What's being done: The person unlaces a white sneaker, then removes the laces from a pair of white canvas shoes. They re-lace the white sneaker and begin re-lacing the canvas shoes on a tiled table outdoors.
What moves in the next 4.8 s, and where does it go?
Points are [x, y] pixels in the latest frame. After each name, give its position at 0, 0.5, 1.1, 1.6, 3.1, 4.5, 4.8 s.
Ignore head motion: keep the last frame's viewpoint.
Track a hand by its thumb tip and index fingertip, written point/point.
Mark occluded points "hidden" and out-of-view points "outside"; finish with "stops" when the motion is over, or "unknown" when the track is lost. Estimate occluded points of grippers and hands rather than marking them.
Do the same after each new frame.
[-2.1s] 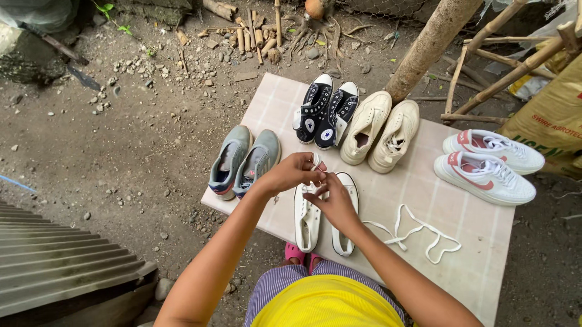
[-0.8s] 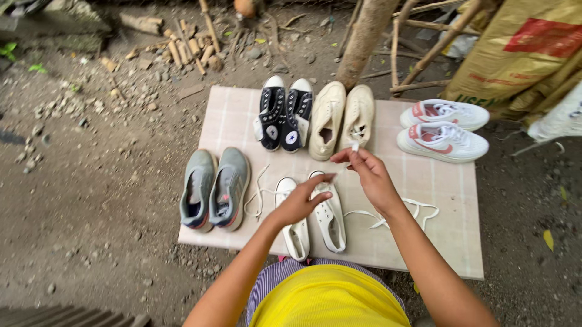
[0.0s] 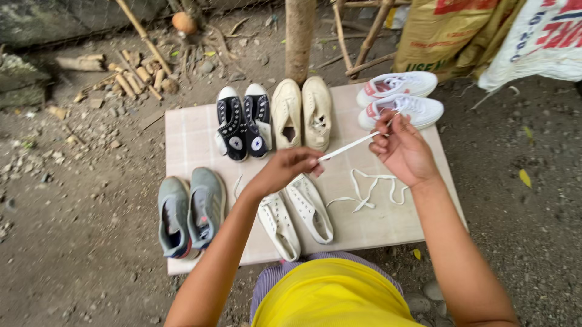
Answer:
white shoelace: [318, 161] [300, 188] [386, 160] [365, 188] [260, 190] [246, 226] [255, 224]
white canvas shoe: [278, 225] [279, 229] [294, 237] [294, 237] [280, 217] [277, 221] [275, 223]
left hand: [313, 163]/[323, 158] [274, 206]/[276, 208] [412, 150]/[403, 166] [427, 174]/[419, 186] [269, 204]/[263, 196] [153, 282]/[157, 283] [229, 253]/[216, 245]
right hand: [402, 115]/[387, 119] [414, 118]/[395, 122] [430, 139]/[407, 130] [445, 180]/[443, 169] [281, 195]/[286, 195] [282, 207]/[282, 197] [279, 209]/[279, 202]

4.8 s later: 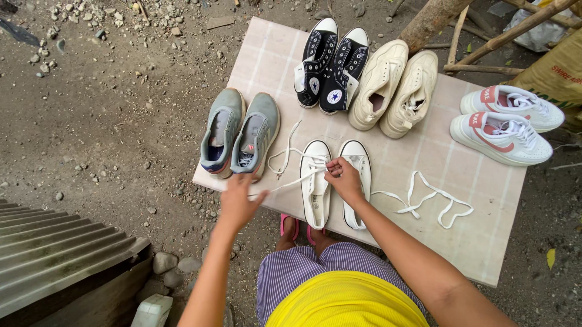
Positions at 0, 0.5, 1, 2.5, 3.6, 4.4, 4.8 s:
white shoelace: [298, 177] [304, 172] [319, 156] [221, 216] [311, 168] [308, 162] [309, 162]
white canvas shoe: [316, 185] [318, 186] [322, 186] [290, 219] [318, 187] [316, 182] [316, 182]
left hand: [264, 193]/[254, 179] [302, 184]/[297, 183] [320, 163]/[318, 150] [182, 235]/[187, 228] [308, 172]/[302, 172] [307, 166]/[301, 163] [307, 167]/[300, 164]
right hand: [326, 174]/[330, 168] [331, 174]/[337, 164] [329, 175]/[338, 165] [202, 197]/[194, 194] [317, 182]/[318, 175] [317, 175]/[319, 170] [314, 175]/[316, 169]

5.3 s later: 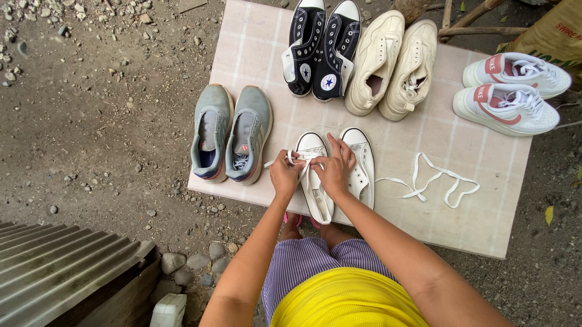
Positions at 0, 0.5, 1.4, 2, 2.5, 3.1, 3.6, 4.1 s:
white shoelace: [302, 159] [304, 157] [353, 171] [321, 167] [319, 164] [327, 167] [328, 167] [343, 172]
left hand: [303, 164]/[295, 157] [313, 165]/[300, 152] [303, 182]/[298, 183] [311, 169]/[308, 167] [314, 166]/[311, 167] [305, 171]/[305, 175] [301, 167]/[300, 172] [266, 139]/[264, 138]
right hand: [312, 168]/[312, 164] [316, 170]/[318, 164] [514, 156]/[516, 153] [329, 166]/[326, 159] [326, 172]/[331, 155] [353, 168]/[351, 172] [360, 163]/[360, 169] [459, 143]/[450, 158]

